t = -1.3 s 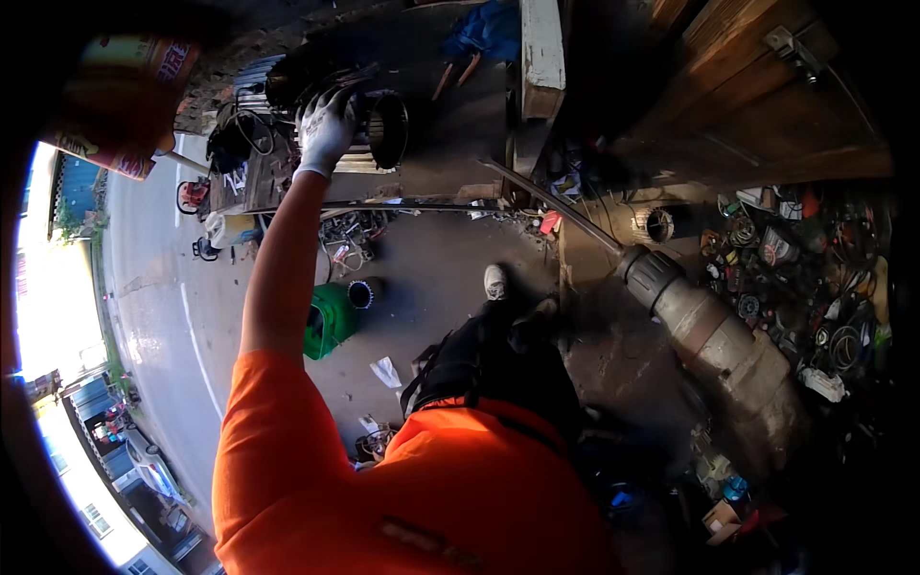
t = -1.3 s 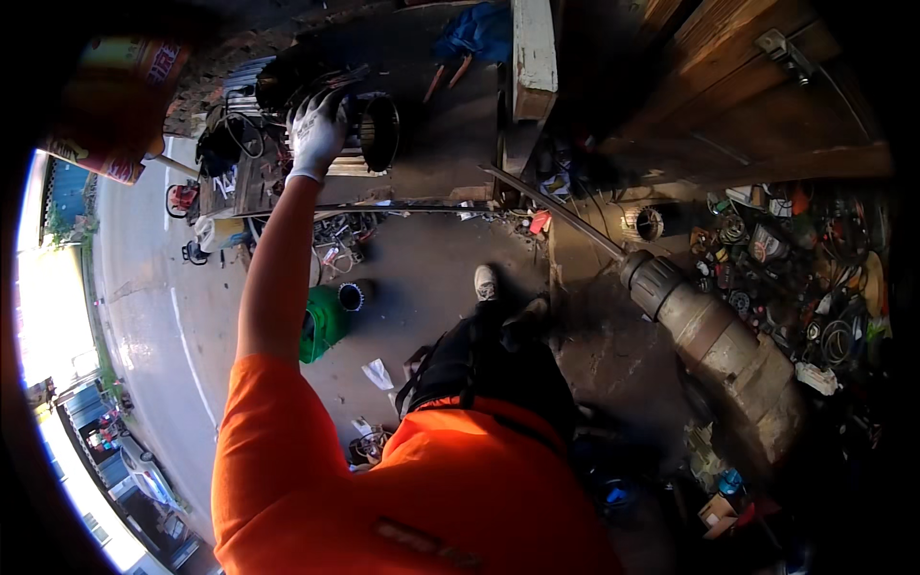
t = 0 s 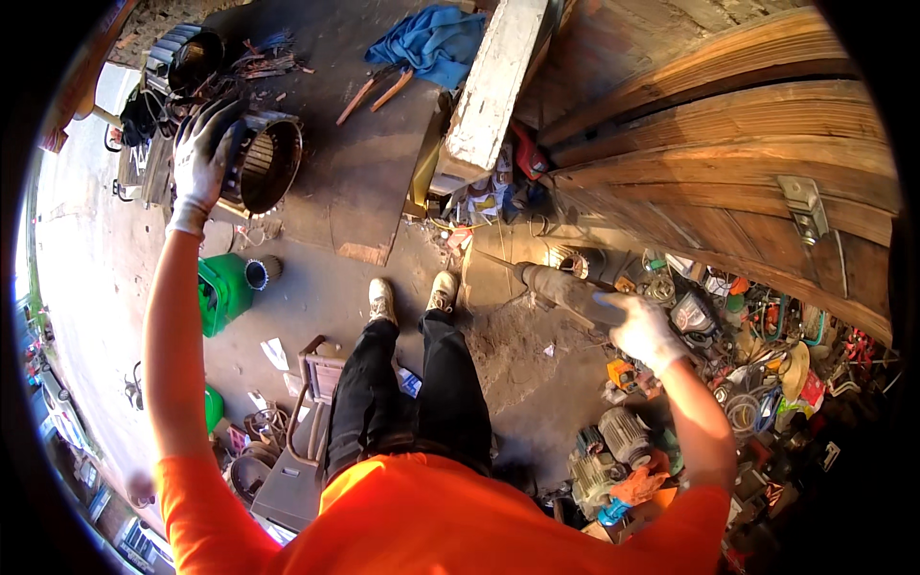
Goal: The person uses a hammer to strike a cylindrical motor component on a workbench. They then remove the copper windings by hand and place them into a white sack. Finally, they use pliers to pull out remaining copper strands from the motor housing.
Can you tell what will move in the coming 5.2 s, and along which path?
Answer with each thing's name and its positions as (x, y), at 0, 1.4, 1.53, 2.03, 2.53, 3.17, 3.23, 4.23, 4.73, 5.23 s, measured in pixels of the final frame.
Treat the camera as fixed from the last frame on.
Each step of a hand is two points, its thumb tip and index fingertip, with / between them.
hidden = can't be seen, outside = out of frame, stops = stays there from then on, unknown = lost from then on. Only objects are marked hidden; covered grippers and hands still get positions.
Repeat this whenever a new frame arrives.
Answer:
rotary hammer with chisel bit: (572, 295) (551, 179) (542, 180) (530, 177) (526, 175) hidden hidden hidden hidden hidden
ribbed cylindrical motor housing with stator: (252, 162) (247, 155) (249, 155) (245, 163) (250, 159) (244, 158) (244, 158) (247, 158) (241, 168) (306, 164)
left hand: (232, 124)/(236, 100) (218, 144)/(217, 119) (216, 144)/(217, 119) (207, 146)/(209, 121) (224, 132)/(233, 108) (183, 190)/(186, 173) (187, 219)/(195, 205) (204, 169)/(201, 157) (208, 189)/(193, 168) (192, 230)/(181, 202)
right hand: (625, 331)/(601, 300) (561, 122)/(566, 117) (554, 127)/(559, 122) (562, 159)/(566, 151) (486, 292)/(495, 278) (400, 265)/(421, 234) (357, 227)/(384, 188) (241, 149)/(278, 86) (234, 185)/(275, 92) (289, 208)/(362, 113)

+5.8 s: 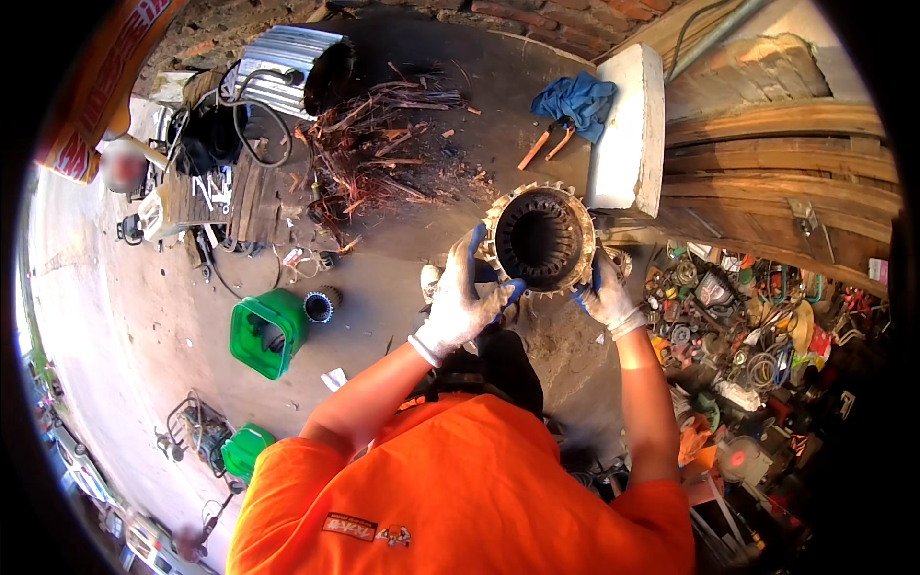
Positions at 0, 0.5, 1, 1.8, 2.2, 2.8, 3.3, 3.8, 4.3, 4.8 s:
bundle of copper windings: (371, 148) (371, 148) (371, 148) (371, 148) (371, 148) (378, 148) (380, 138) (377, 127) (398, 120) (441, 124)
left hand: (511, 284)/(476, 227) (495, 242)/(510, 202) (477, 226)/(476, 208) (299, 262)/(302, 246) (343, 243)/(341, 236) (367, 197)/(358, 195) (379, 145)/(380, 141) (349, 149)/(318, 139) (355, 156)/(333, 152) (435, 173)/(431, 146)
right hand: (570, 287)/(584, 235) (553, 282)/(574, 219) (561, 282)/(583, 237) (611, 298)/(636, 265) (452, 171)/(466, 67) (422, 104)/(410, 67) (417, 184)/(383, 109) (406, 145)/(419, 113) (450, 128)/(462, 79) (478, 150)/(494, 109)

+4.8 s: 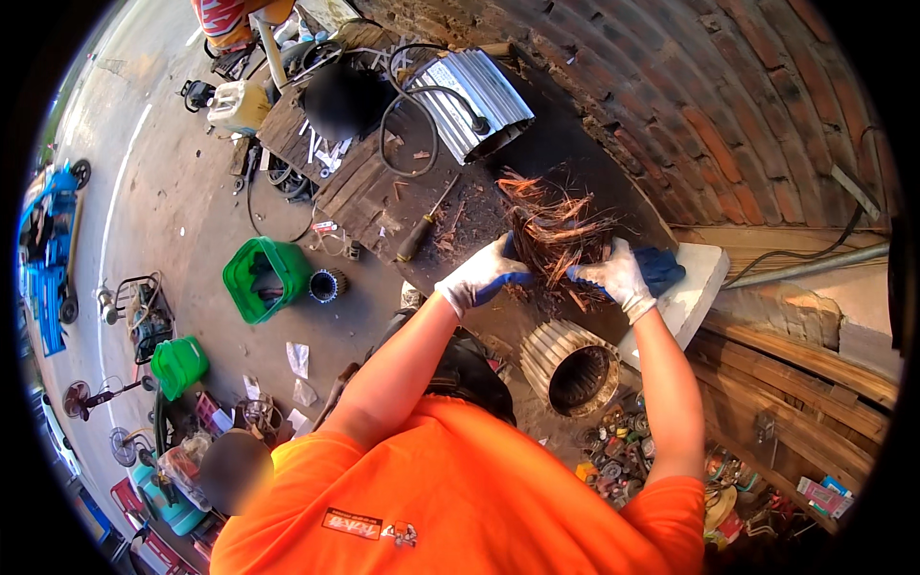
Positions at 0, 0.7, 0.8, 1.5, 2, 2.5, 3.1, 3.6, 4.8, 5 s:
bundle of copper windings: (553, 234) (510, 209) (499, 206) (406, 215) (436, 208) (463, 210) (393, 206) (404, 205) (465, 208) (461, 211)
left hand: (529, 273)/(536, 247) (532, 258)/(504, 213) (517, 259)/(495, 213) (397, 236)/(397, 219) (438, 230)/(435, 211) (460, 216)/(466, 211) (389, 217)/(391, 207) (397, 213)/(400, 205) (482, 230)/(485, 221) (482, 229)/(486, 222)
right hand: (568, 273)/(594, 243) (520, 280)/(530, 229) (514, 285)/(504, 243) (529, 190)/(537, 168) (590, 206)/(591, 197) (543, 229)/(553, 205) (541, 231)/(591, 209) (505, 247)/(542, 224) (507, 248)/(515, 225) (508, 254)/(521, 218)

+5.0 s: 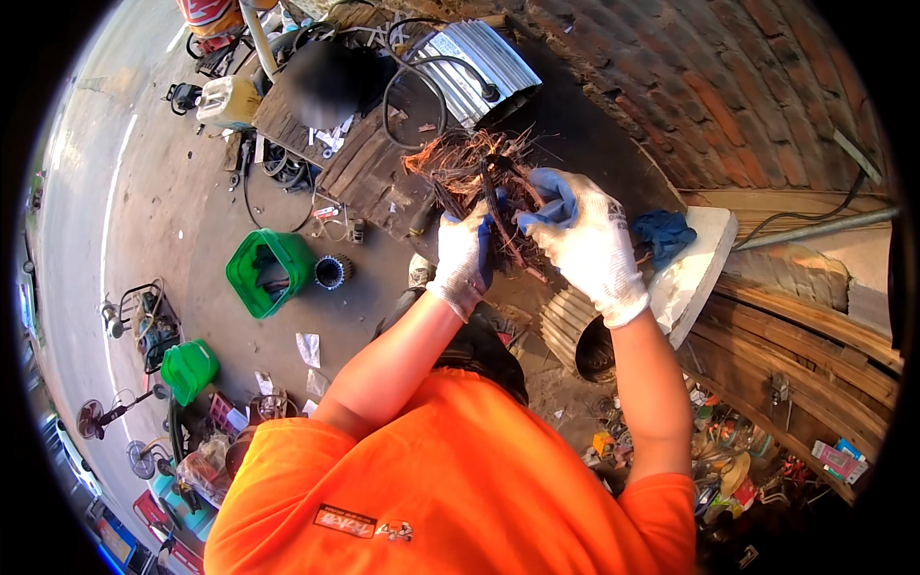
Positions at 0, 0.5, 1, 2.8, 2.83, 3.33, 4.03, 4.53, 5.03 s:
bundle of copper windings: (474, 180) (444, 194) (409, 195) (366, 181) (365, 181) (401, 164) (404, 165) (318, 167) (303, 207)
left hand: (497, 197)/(499, 190) (433, 198)/(450, 192) (394, 205)/(411, 191) (348, 187)/(366, 178) (349, 187)/(367, 177) (404, 185)/(422, 179) (405, 178)/(416, 164) (302, 177)/(325, 161) (287, 217)/(305, 201)
right hand: (529, 219)/(539, 182) (615, 233)/(617, 218) (591, 254)/(596, 245) (587, 223)/(598, 234) (588, 224)/(600, 235) (435, 190)/(455, 181) (552, 188)/(551, 188) (478, 223)/(500, 210) (491, 211)/(501, 213)

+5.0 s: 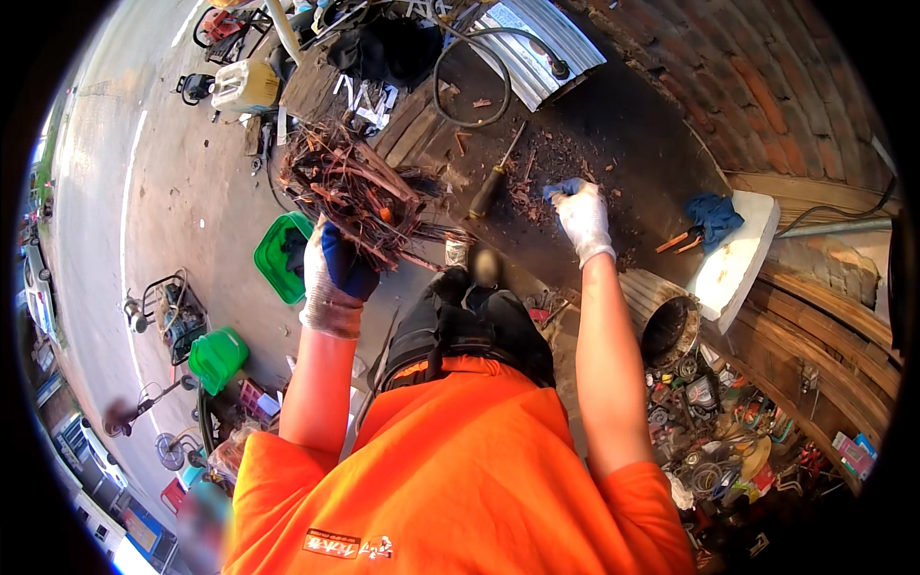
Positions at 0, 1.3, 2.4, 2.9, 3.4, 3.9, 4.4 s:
bundle of copper windings: (352, 191) (405, 197) (357, 221) (376, 212) (384, 204) (383, 239) (330, 333)
left hand: (334, 203)/(354, 184) (378, 211)/(398, 191) (334, 237)/(349, 213) (353, 225)/(368, 208) (427, 227)/(412, 201) (386, 246)/(394, 224) (316, 353)/(320, 328)
right hand: (547, 191)/(556, 192) (563, 220)/(564, 207) (542, 177)/(539, 169) (553, 182)/(564, 175) (416, 231)/(417, 222) (427, 258)/(427, 223) (446, 322)/(451, 304)

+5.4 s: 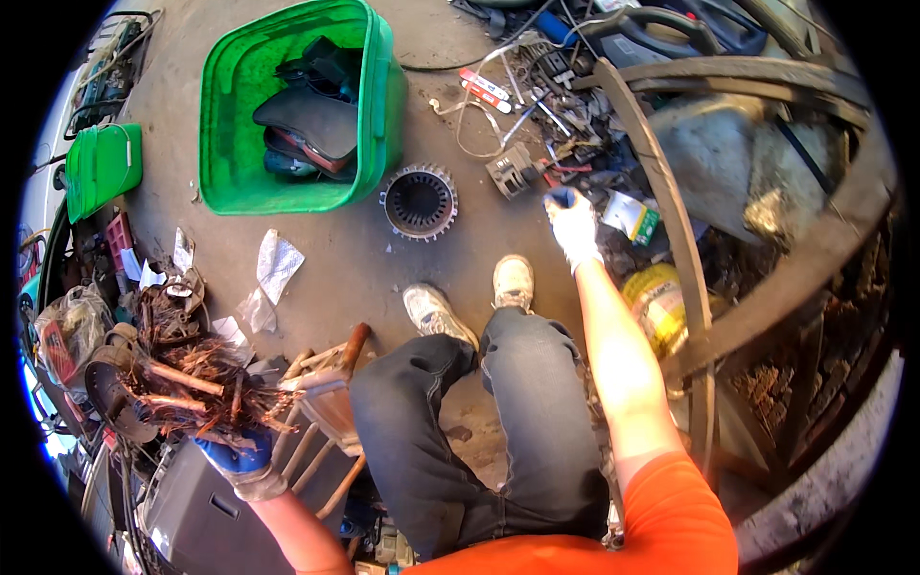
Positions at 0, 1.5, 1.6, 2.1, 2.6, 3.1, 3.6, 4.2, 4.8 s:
bundle of copper windings: (198, 391) (199, 318) (200, 322) (196, 329) (196, 329) (169, 396) outside outside outside
left hand: (226, 400)/(197, 372) (184, 361)/(192, 318) (185, 365)/(192, 320) (185, 368)/(192, 322) (185, 364)/(191, 320) (161, 427)/(162, 378) outside/(157, 574) unknown
right hand: (548, 200)/(551, 196) (512, 132)/(513, 129) (513, 130)/(513, 128) (519, 141)/(527, 137) (546, 118)/(559, 117) (594, 171)/(598, 175) (638, 453)/(647, 450) (789, 554)/(796, 547) unknown

